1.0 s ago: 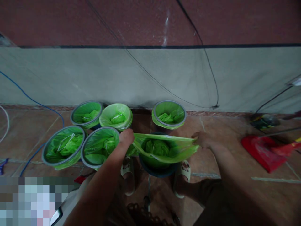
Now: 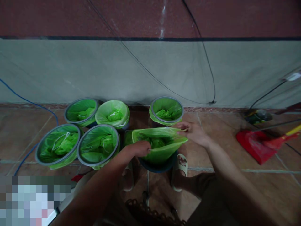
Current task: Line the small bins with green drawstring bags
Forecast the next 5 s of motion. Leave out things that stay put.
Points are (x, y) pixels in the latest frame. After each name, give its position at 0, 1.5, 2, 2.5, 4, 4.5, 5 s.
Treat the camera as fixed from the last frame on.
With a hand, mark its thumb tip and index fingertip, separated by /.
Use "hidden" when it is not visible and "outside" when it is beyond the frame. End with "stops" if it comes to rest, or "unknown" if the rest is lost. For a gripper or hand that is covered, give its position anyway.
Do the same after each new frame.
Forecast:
left hand: (149, 152)/(148, 156) (151, 156)/(150, 155) (144, 144)/(146, 147) (138, 141)/(141, 144) (140, 128)/(138, 125) unknown
right hand: (176, 134)/(174, 128) (160, 153)/(161, 154) (158, 156)/(156, 146) (153, 152)/(155, 156) (188, 154)/(186, 150) unknown

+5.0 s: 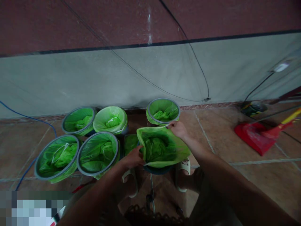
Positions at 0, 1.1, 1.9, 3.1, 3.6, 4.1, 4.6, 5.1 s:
green drawstring bag with contents: (160, 148) (158, 151) (162, 155) (160, 154) (159, 151) stops
left hand: (145, 164)/(146, 148) (153, 122)/(153, 114) (166, 141)/(165, 145) (158, 137)/(161, 136) (158, 131)/(158, 132) (152, 132)/(151, 138) (161, 135)/(159, 133) (160, 131)/(158, 133)
right hand: (168, 127)/(167, 128) (152, 130)/(156, 135) (157, 124)/(153, 122) (159, 135)/(156, 137) (161, 129)/(158, 130) (168, 129)/(166, 130) (160, 133)/(158, 133) (160, 124)/(156, 132)

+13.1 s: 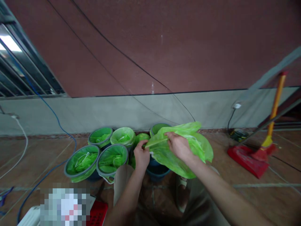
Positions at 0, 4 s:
empty green drawstring bag: (181, 149) (169, 175)
left hand: (148, 148)/(149, 142) (154, 154)/(152, 157)
right hand: (170, 141)/(164, 137) (169, 202)/(165, 200)

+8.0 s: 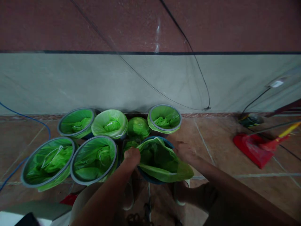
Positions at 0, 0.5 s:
left hand: (139, 156)/(137, 155) (142, 143)/(143, 144)
right hand: (175, 151)/(178, 153) (173, 145)/(173, 147)

